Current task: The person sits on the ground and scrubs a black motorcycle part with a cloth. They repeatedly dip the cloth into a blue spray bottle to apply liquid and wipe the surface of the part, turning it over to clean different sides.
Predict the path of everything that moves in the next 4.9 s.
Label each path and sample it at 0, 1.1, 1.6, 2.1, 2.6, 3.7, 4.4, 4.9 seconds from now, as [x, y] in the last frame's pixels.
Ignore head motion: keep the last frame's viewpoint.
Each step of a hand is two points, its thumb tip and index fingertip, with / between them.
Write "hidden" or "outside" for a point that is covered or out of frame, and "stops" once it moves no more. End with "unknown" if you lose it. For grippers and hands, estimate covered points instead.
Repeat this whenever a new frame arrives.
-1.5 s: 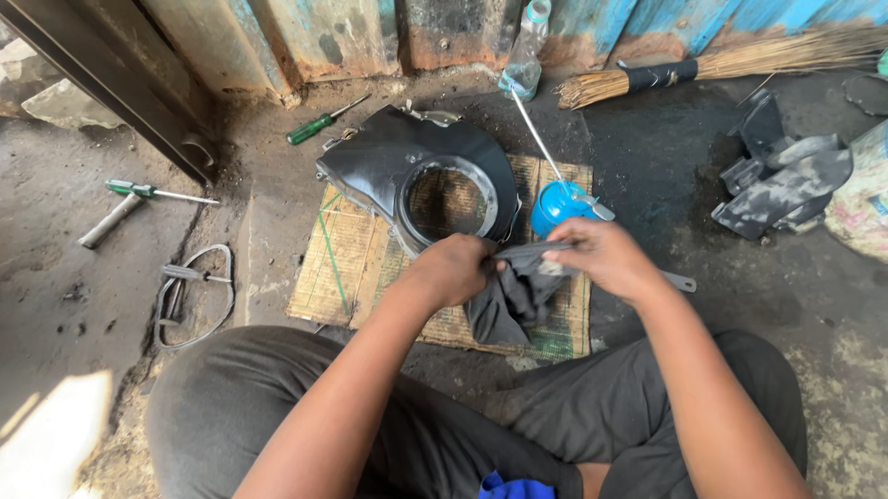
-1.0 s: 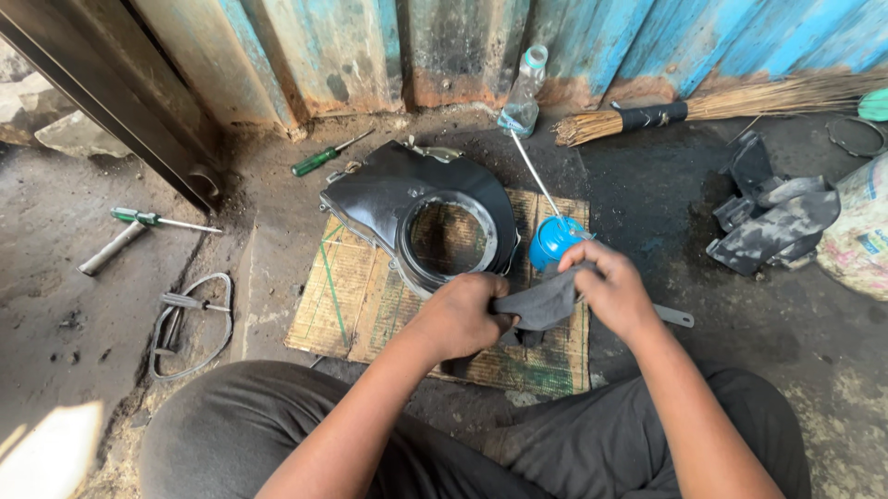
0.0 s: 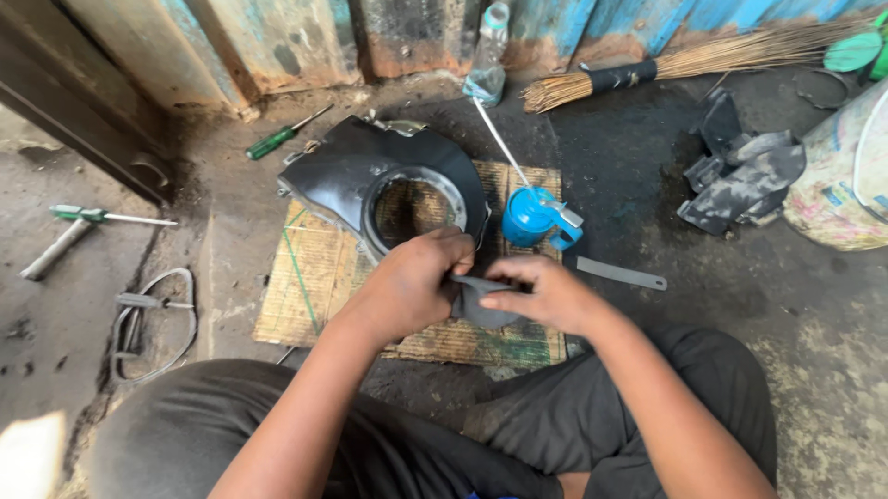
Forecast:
dark gray cloth: [484, 301] [495, 302] [506, 262] [495, 279] [491, 283] [470, 273] [502, 271] [495, 281]
left hand: [451, 288]/[454, 271] [480, 265]/[470, 255] [494, 253]/[488, 242] [383, 265]/[387, 263] [378, 195]/[360, 203] [374, 197]/[362, 205] [370, 209]/[367, 207] [369, 210]/[368, 207]
right hand: [485, 304]/[484, 291] [493, 274]/[487, 275] [507, 241]/[497, 233] [503, 239]/[491, 210] [502, 241]/[491, 214] [477, 259]/[455, 236] [447, 271]/[432, 244] [427, 273]/[417, 243]

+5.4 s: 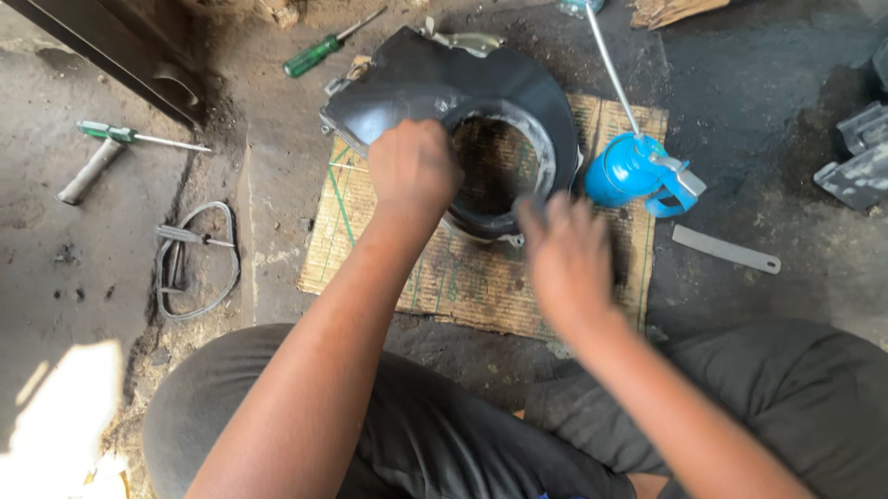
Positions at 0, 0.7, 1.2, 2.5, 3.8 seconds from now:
dark gray cloth: [524, 211] [581, 260] [606, 255] [591, 252] [562, 226]
left hand: [437, 160]/[436, 154] [439, 165]/[435, 157] [442, 153]/[435, 153] [442, 157]/[432, 157] [419, 127]/[410, 140]
right hand: [540, 228]/[534, 197] [498, 243]/[484, 208] [528, 231]/[512, 199] [512, 253]/[496, 213] [581, 219]/[554, 177]

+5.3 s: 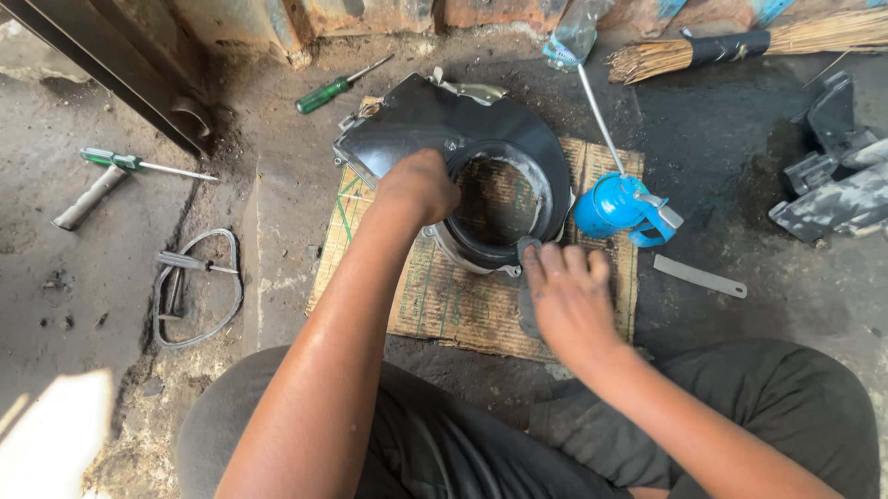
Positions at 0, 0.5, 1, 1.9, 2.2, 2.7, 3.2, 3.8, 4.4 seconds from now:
dark gray cloth: [529, 294] [542, 276] [564, 285] [550, 283] [502, 252] [541, 228] [500, 251] [563, 267] [579, 276]
left hand: [444, 191]/[435, 175] [444, 194]/[435, 184] [460, 192]/[439, 185] [454, 213]/[440, 198] [453, 202]/[441, 190] [451, 195]/[445, 181] [450, 204]/[437, 182] [457, 199]/[444, 188] [446, 197]/[437, 179]
right hand: [544, 284]/[532, 246] [467, 248]/[463, 241] [494, 266]/[489, 251] [468, 272]/[469, 277] [508, 281]/[504, 254] [555, 255]/[533, 225] [518, 284]/[501, 251] [556, 322]/[546, 270] [618, 262]/[624, 219]

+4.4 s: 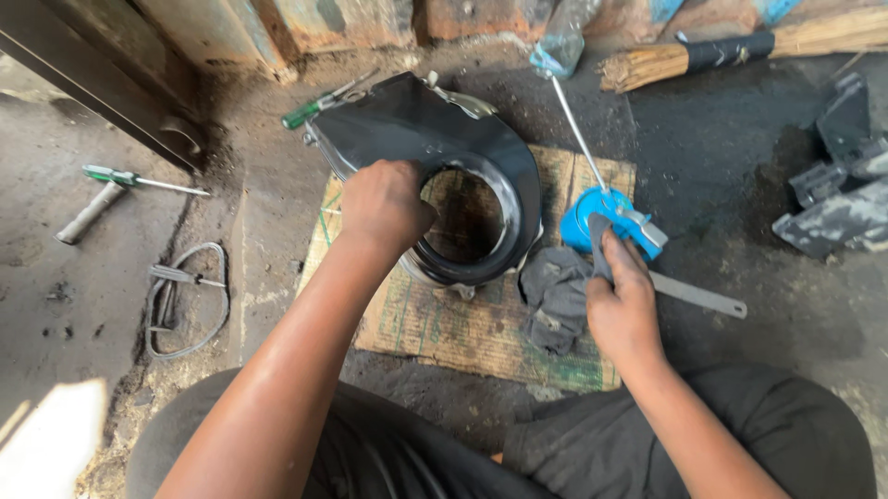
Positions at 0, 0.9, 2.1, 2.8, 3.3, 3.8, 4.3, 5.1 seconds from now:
black motorcycle fan cover: [436, 166] [409, 186] [423, 186] [424, 195] [425, 205] [419, 201] [465, 195] [439, 206]
dark gray cloth: [562, 291] [569, 301] [495, 224] [455, 245] [454, 231] [434, 261] [537, 235] [486, 273]
left hand: [423, 210]/[415, 192] [334, 187]/[302, 200] [365, 124]/[381, 109] [387, 153]/[402, 122] [412, 131]/[405, 151] [378, 100]/[371, 128] [415, 84]/[411, 119] [462, 152]/[374, 123]
right hand: [602, 277]/[609, 232] [598, 280]/[604, 240] [521, 260]/[487, 235] [494, 273]/[455, 249] [491, 259]/[450, 237] [474, 283]/[429, 267] [521, 303]/[509, 271] [519, 305]/[478, 274]

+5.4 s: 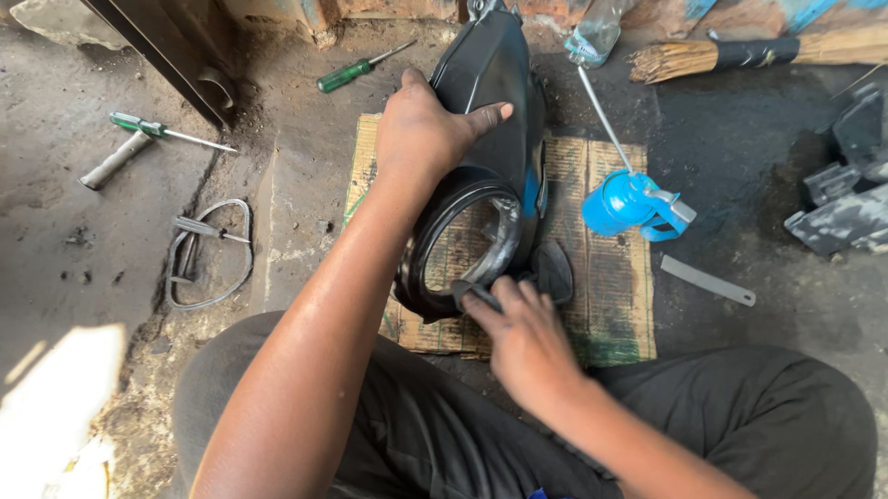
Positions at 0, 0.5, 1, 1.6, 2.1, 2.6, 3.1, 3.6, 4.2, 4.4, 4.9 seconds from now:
black motorcycle fan cover: [479, 173] [481, 175] [484, 180] [487, 166] [501, 172] [469, 167] [461, 182] [463, 181] [455, 185] [450, 182] [451, 178]
dark gray cloth: [547, 274] [547, 284] [504, 307] [506, 302] [499, 317] [549, 273] [495, 225] [472, 256] [475, 308] [498, 246] [500, 246]
left hand: [506, 117]/[414, 89] [509, 116]/[417, 89] [523, 119]/[420, 85] [511, 88]/[419, 69] [545, 114]/[457, 64] [523, 99]/[466, 59] [507, 113]/[439, 87] [509, 119]/[436, 84] [501, 119]/[426, 81] [499, 114]/[425, 77] [492, 115]/[425, 79]
right hand: [509, 326]/[469, 297] [488, 333]/[459, 285] [528, 301]/[499, 267] [543, 292]/[514, 251] [545, 295]/[508, 259] [494, 312]/[461, 274] [525, 257]/[489, 224] [511, 284]/[472, 249] [489, 301]/[464, 268] [539, 256]/[500, 232] [530, 244]/[494, 224]

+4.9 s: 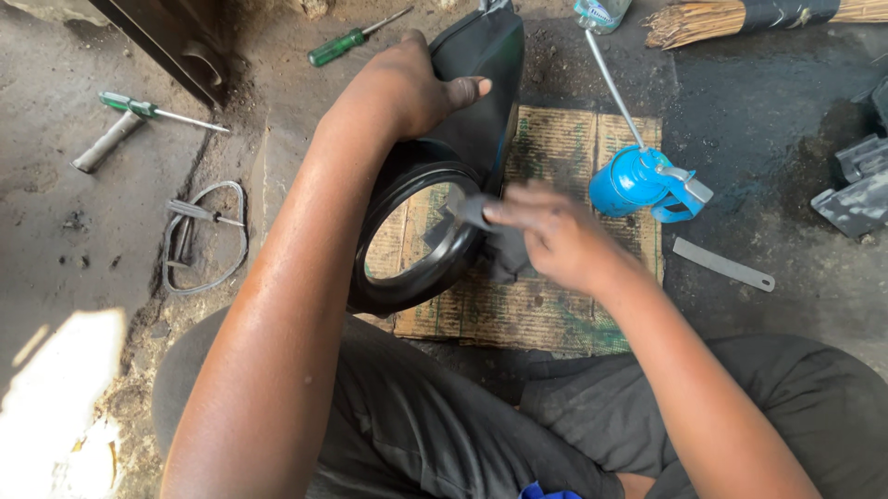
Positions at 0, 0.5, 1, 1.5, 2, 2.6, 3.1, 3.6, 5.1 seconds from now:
black motorcycle fan cover: [444, 161] [440, 161] [442, 161] [450, 163] [454, 170] [450, 181] [461, 176] [468, 192] [532, 193]
dark gray cloth: [497, 233] [498, 232] [474, 226] [432, 324] [547, 261] [479, 216] [500, 276] [496, 272] [581, 172]
left hand: [486, 91]/[415, 52] [484, 92]/[412, 50] [486, 97]/[404, 55] [488, 82]/[422, 83] [480, 68]/[410, 77] [438, 76]/[416, 78] [451, 74]/[407, 70] [447, 80]/[427, 84] [560, 82]/[546, 102]
right hand: [529, 230]/[490, 210] [536, 238]/[498, 211] [523, 253]/[484, 220] [454, 351]/[420, 312] [508, 313]/[470, 262] [522, 258]/[494, 214] [527, 239]/[502, 225] [515, 259]/[503, 260] [607, 226]/[570, 178]

